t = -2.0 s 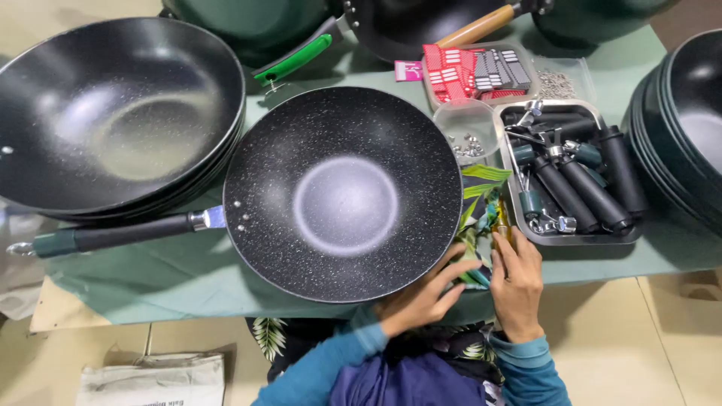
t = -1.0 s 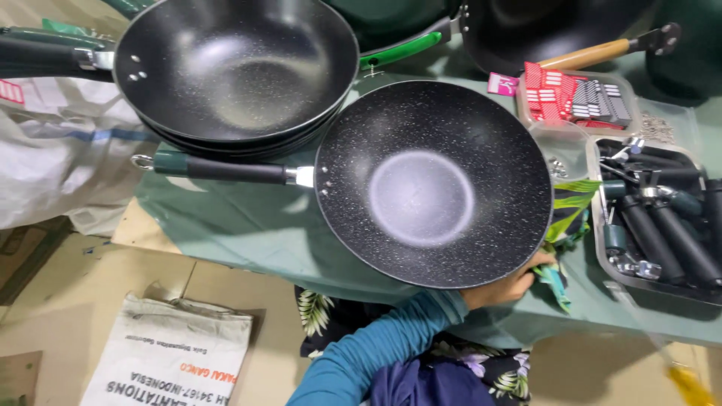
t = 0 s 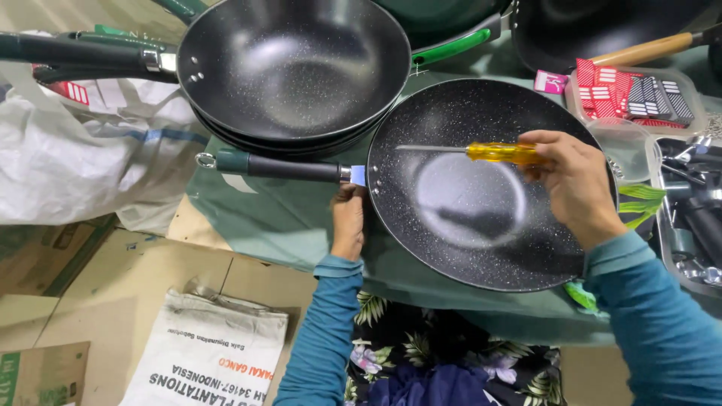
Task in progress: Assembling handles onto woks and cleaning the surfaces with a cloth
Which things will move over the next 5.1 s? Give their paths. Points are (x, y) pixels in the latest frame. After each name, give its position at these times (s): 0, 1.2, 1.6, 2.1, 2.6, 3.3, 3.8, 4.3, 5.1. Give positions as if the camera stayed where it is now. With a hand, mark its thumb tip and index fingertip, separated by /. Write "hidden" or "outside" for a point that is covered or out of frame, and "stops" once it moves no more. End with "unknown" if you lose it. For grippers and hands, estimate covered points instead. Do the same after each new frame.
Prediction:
yellow-handled screwdriver: (479, 151) (459, 163) (462, 163) (460, 165) (459, 167) (461, 170) (460, 171) (461, 172) (461, 180)
left hand: (363, 187)/(363, 185) (365, 197)/(365, 189) stops
right hand: (544, 149)/(526, 139) (518, 145)/(496, 144) (523, 144)/(500, 142) (518, 147)/(496, 146) (516, 158)/(494, 144) (513, 171)/(493, 151) (511, 177)/(494, 158) (508, 180)/(492, 159) (502, 191)/(486, 170)

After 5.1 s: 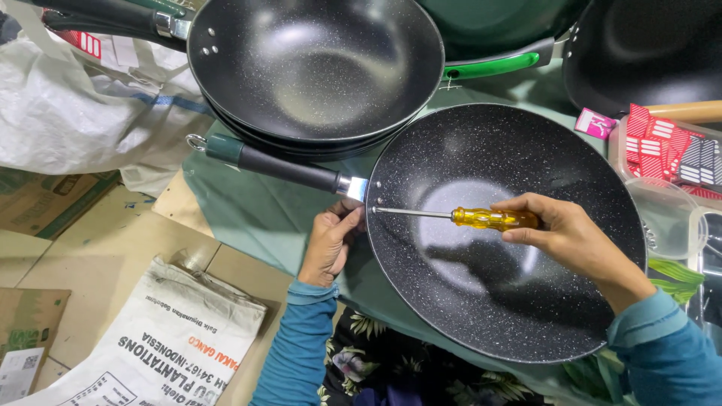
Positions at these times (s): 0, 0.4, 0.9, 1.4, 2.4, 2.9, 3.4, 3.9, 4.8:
yellow-handled screwdriver: (465, 217) (475, 189) (470, 182) (467, 178) (465, 182) stops
left hand: (360, 214)/(363, 206) (353, 199)/(351, 185) (346, 207)/(343, 184) (342, 208)/(338, 187) (345, 205)/(340, 184) stops
right hand: (507, 239)/(495, 211) (523, 204)/(508, 182) (513, 195)/(501, 174) (510, 192)/(498, 172) (507, 203)/(498, 176) (504, 210)/(499, 181) (501, 213)/(488, 179) (496, 205)/(489, 180) (494, 207)/(489, 179)

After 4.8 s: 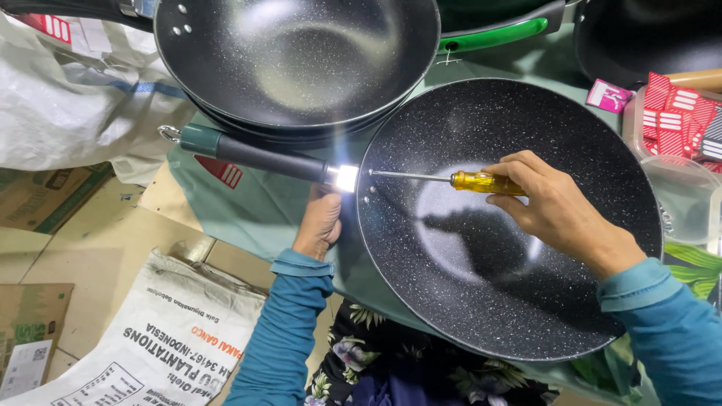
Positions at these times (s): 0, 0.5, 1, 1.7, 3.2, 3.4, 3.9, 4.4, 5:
yellow-handled screwdriver: (463, 179) (507, 172) outside (715, 397) hidden hidden hidden hidden hidden
green leaf-patterned cloth: (693, 268) (693, 268) (693, 268) (689, 322) (657, 263) (497, 227) (304, 187) (329, 194) (315, 237)
left hand: (341, 196)/(337, 177) (344, 196)/(343, 182) (381, 296)/(377, 294) (642, 357)/(672, 335) (282, 190)/(288, 172) (275, 201)/(283, 184) (275, 211)/(285, 194) (280, 210)/(287, 199) (281, 218)/(293, 188)
right hand: (494, 201)/(489, 170) (531, 195)/(529, 161) outside outside (657, 241)/(685, 183) (496, 184)/(486, 145) (259, 210)/(211, 176) (339, 208)/(287, 200) (290, 172)/(279, 162)

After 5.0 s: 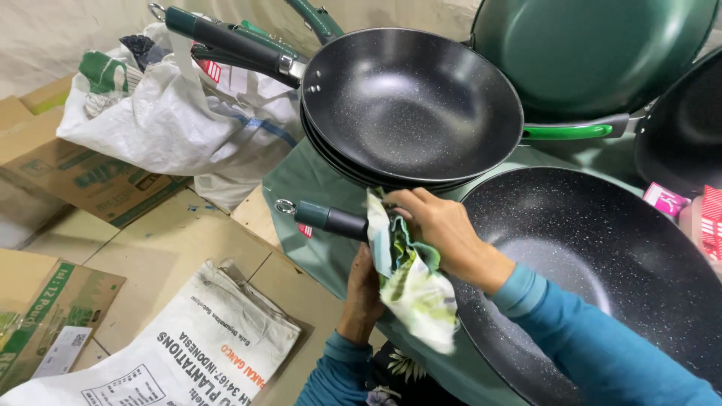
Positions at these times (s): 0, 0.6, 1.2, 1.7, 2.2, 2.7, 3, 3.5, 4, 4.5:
green wok with speckled black interior: (584, 285) (582, 285) (582, 287) (580, 284) (585, 292) (577, 301) (578, 294) (569, 294) stops
green leaf-patterned cloth: (406, 271) (381, 268) (396, 277) (385, 244) (385, 254) (527, 222) (483, 288) (550, 292) (571, 313) (514, 289)
left hand: (366, 247)/(378, 223) (379, 245)/(383, 225) (376, 249)/(383, 242) (382, 249)/(384, 244) (380, 250)/(383, 245) (412, 271)/(411, 231) (404, 267)/(405, 235) (402, 264)/(404, 233) (402, 265)/(403, 232) (399, 262)/(398, 231)
right hand: (398, 209)/(389, 199) (343, 241)/(332, 192) (363, 252)/(350, 203) (383, 254)/(362, 217) (364, 245)/(344, 209) (566, 212)/(567, 174) (478, 254)/(468, 236) (551, 263)/(535, 252) (545, 361)/(531, 322) (543, 344)/(479, 296)

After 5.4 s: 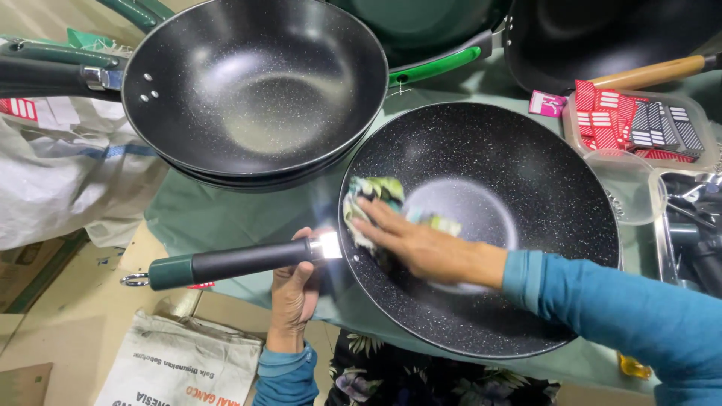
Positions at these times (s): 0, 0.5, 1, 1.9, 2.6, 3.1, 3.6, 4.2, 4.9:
green wok with speckled black interior: (479, 229) (477, 225) (480, 225) (482, 226) (483, 225) (487, 228) (490, 231) (485, 225) (507, 214)
green leaf-patterned cloth: (381, 211) (520, 198) (426, 179) (407, 284) (462, 220) (485, 176) (384, 186) (564, 166) (625, 162)
left hand: (310, 266)/(305, 233) (313, 267)/(310, 233) (314, 265)/(311, 233) (313, 264)/(307, 233) (312, 262)/(306, 231) (316, 262)/(310, 230) (319, 259)/(314, 229) (319, 259)/(315, 229) (333, 279)/(329, 242)
right hand: (400, 237)/(357, 216) (475, 221)/(484, 215) (432, 205)/(421, 192) (449, 320)/(392, 296) (490, 255)/(440, 243) (490, 211)/(452, 189) (402, 215)/(367, 199) (553, 146)/(560, 120) (649, 136)/(655, 94)

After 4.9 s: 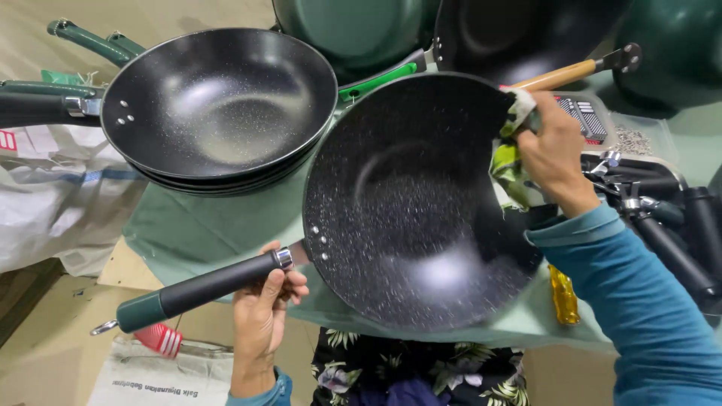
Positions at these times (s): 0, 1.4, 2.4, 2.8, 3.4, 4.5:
green wok with speckled black interior: (426, 203) (431, 252) (404, 232) (404, 232) (393, 231) (419, 222)
green leaf-patterned cloth: (513, 152) (566, 269) (479, 256) (323, 289) (227, 249) (225, 254)
left hand: (279, 274)/(275, 244) (270, 248)/(273, 228) (301, 291)/(291, 261) (312, 300)/(316, 269) (251, 244)/(227, 230) (239, 237)/(234, 229)
right hand: (525, 129)/(522, 97) (548, 285)/(573, 283) (484, 268)/(502, 229) (342, 329)/(319, 297) (430, 208)/(426, 189) (465, 210)/(459, 196)

